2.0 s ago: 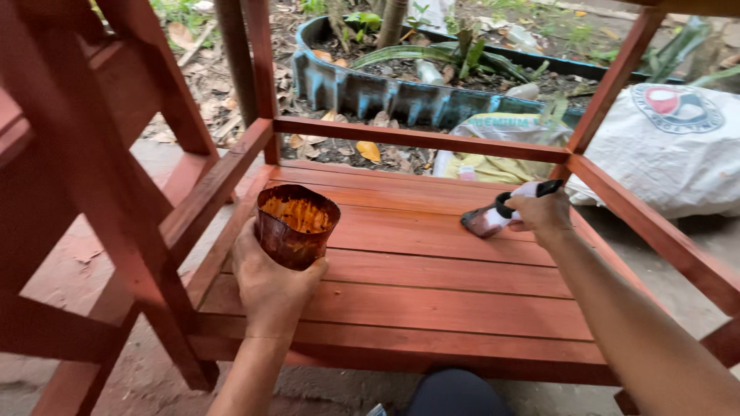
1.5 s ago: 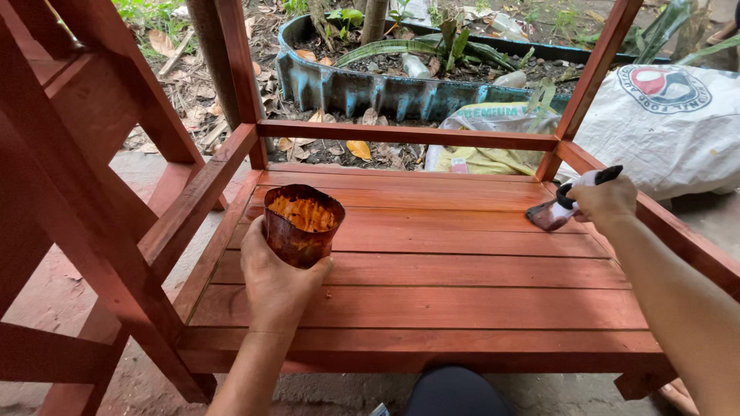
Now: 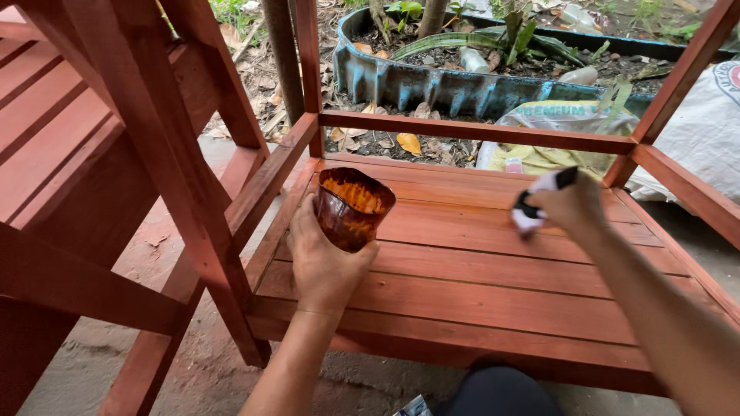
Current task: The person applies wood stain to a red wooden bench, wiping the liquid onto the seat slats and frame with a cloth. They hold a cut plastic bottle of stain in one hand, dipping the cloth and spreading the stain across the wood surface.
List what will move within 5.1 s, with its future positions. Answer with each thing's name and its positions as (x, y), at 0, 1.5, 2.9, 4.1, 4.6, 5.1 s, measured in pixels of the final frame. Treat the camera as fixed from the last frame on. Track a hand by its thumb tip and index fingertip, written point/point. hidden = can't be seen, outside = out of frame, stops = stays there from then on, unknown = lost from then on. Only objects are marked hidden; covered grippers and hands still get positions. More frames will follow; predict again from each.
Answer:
cut plastic bottle of stain: (350, 209) (335, 209) (366, 207) (332, 184) (323, 193) (337, 195)
black and white cloth: (535, 200) (405, 177) (673, 193) (443, 181) (360, 147) (457, 173)
left hand: (371, 239)/(312, 193) (359, 236)/(293, 190) (388, 237)/(329, 190) (361, 214)/(288, 163) (351, 222)/(278, 177) (364, 222)/(295, 175)
right hand: (532, 197)/(545, 191) (406, 176)/(404, 166) (672, 166)/(690, 179) (441, 175)/(450, 169) (339, 152)/(345, 152) (458, 168)/(466, 165)

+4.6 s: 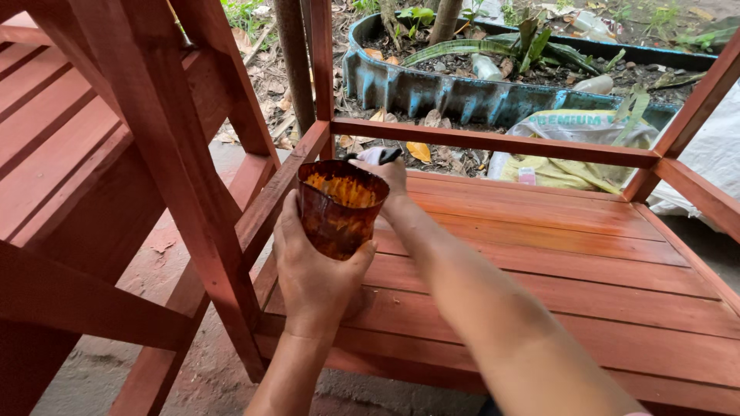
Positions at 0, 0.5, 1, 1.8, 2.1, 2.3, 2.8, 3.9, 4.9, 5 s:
cut plastic bottle of stain: (340, 209) (354, 211) (367, 208) (355, 207) (341, 213) (336, 213) (332, 212) (327, 229) (339, 219) (338, 219)
black and white cloth: (375, 157) (474, 184) (645, 209) (533, 183) (421, 172) (370, 163) (400, 164) (502, 169) (363, 162) (362, 166)
left hand: (369, 240)/(292, 192) (382, 240)/(310, 190) (393, 240)/(326, 184) (380, 235)/(309, 184) (368, 237)/(296, 193) (365, 236)/(294, 195) (361, 239)/(288, 198) (356, 252)/(284, 211) (359, 246)/(293, 200) (357, 246)/(294, 201)
right hand: (353, 162)/(359, 162) (475, 179)/(483, 176) (646, 204)/(660, 208) (525, 179)/(539, 175) (418, 167)/(424, 166) (367, 162)/(371, 161) (404, 156)/(408, 152) (505, 162)/(511, 166) (367, 157)/(364, 152) (363, 169)/(359, 160)

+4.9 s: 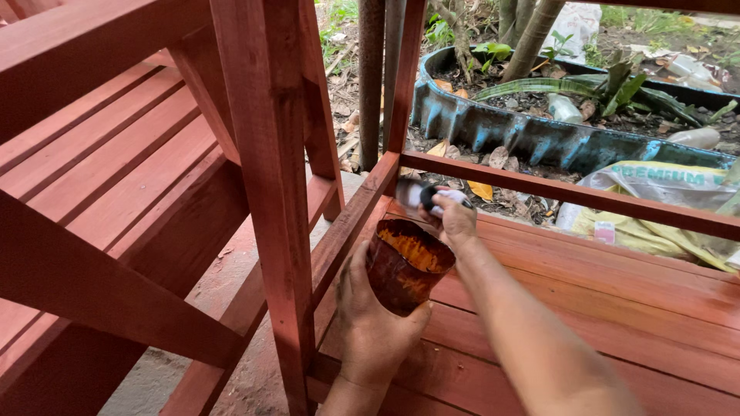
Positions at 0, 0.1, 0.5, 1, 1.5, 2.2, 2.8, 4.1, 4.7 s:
cut plastic bottle of stain: (408, 266) (407, 265) (407, 267) (406, 266) (402, 267) (465, 279) (487, 282) (418, 293) (382, 321)
black and white cloth: (429, 198) (429, 203) (414, 194) (403, 205) (398, 206) (560, 229) (680, 250) (598, 251) (462, 265)
left hand: (426, 299)/(363, 239) (424, 298)/(363, 240) (423, 294)/(363, 239) (424, 294)/(363, 236) (423, 297)/(363, 240) (477, 321)/(428, 249) (489, 332)/(442, 241) (447, 349)/(381, 273) (418, 374)/(330, 291)
right hand: (435, 192)/(432, 187) (429, 205)/(426, 196) (417, 215)/(412, 214) (403, 209)/(399, 205) (394, 210)/(393, 206) (569, 222)/(565, 219) (689, 266)/(701, 242) (635, 247)/(613, 242) (470, 256)/(474, 254)

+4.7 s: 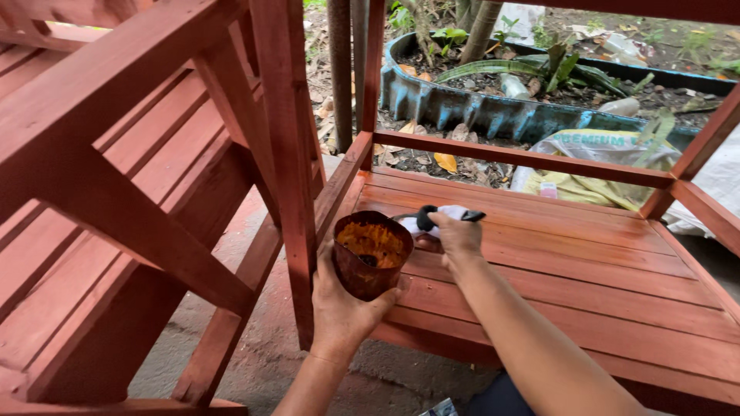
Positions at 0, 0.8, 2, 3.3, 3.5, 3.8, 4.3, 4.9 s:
cut plastic bottle of stain: (370, 254) (404, 234) (385, 223) (361, 258) (362, 254) (377, 249) (444, 230) (465, 234)
black and white cloth: (429, 220) (665, 266) (585, 255) (398, 205) (397, 203) (436, 221) (567, 253) outside
left hand: (399, 287)/(330, 237) (431, 270)/(380, 219) (413, 259)/(354, 219) (395, 290)/(326, 243) (396, 289)/(324, 240) (408, 282)/(339, 232) (467, 266)/(408, 210) (484, 273)/(434, 211)
right hand: (435, 212)/(438, 211) (668, 255)/(681, 255) (592, 248)/(599, 248) (390, 203)/(396, 207) (386, 206)/(393, 206) (433, 217)/(435, 215) (571, 244)/(574, 242) outside

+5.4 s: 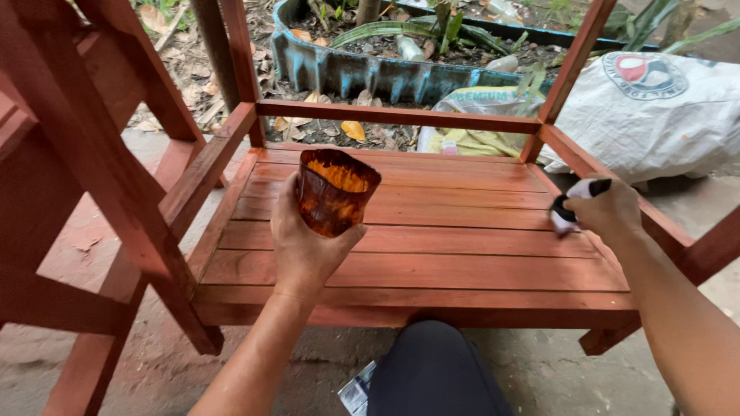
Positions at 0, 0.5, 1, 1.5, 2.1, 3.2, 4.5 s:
cut plastic bottle of stain: (335, 193) (269, 178) (238, 158) (234, 151) (218, 139) (277, 157) (274, 163)
black and white cloth: (571, 205) (392, 195) (310, 179) (313, 171) (317, 158) (393, 172) (441, 168)
left hand: (361, 227)/(300, 174) (303, 212)/(217, 161) (280, 188)/(188, 137) (274, 185)/(190, 133) (256, 164)/(188, 127) (312, 186)/(249, 143) (310, 197)/(229, 142)
right hand: (564, 201)/(577, 185) (391, 191)/(394, 186) (276, 180)/(279, 180) (288, 171)/(280, 172) (291, 141)/(276, 135) (396, 163)/(402, 161) (441, 160)/(447, 158)

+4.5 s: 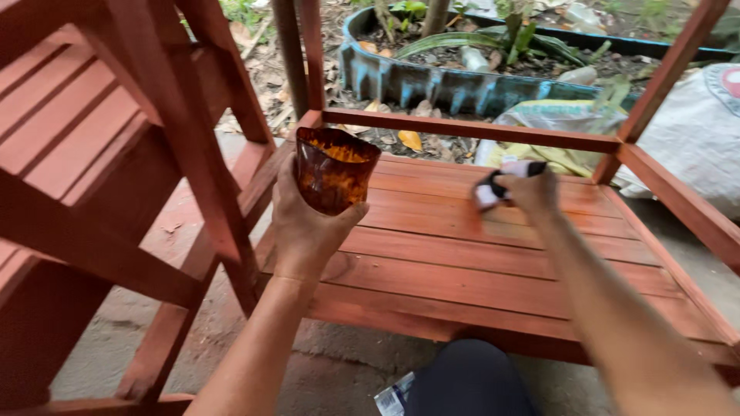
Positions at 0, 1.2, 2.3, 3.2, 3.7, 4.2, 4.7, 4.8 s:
cut plastic bottle of stain: (334, 171) (350, 179) (339, 171) (313, 171) (373, 187) (405, 190) (397, 188) (387, 189)
black and white cloth: (499, 184) (528, 194) (520, 213) (382, 174) (481, 213) (645, 236) (639, 230) (584, 220)
left hand: (365, 205)/(297, 150) (376, 214)/(310, 153) (364, 205)/(297, 153) (341, 209)/(270, 153) (391, 223)/(338, 166) (419, 226)/(372, 166) (411, 224)/(361, 165) (401, 225)/(350, 166)
right hand: (500, 176)/(507, 173) (531, 184)/(537, 184) (515, 208)/(527, 203) (361, 182)/(357, 181) (483, 204)/(486, 202) (650, 229)/(664, 225) (636, 223)/(653, 221) (581, 215)/(602, 202)

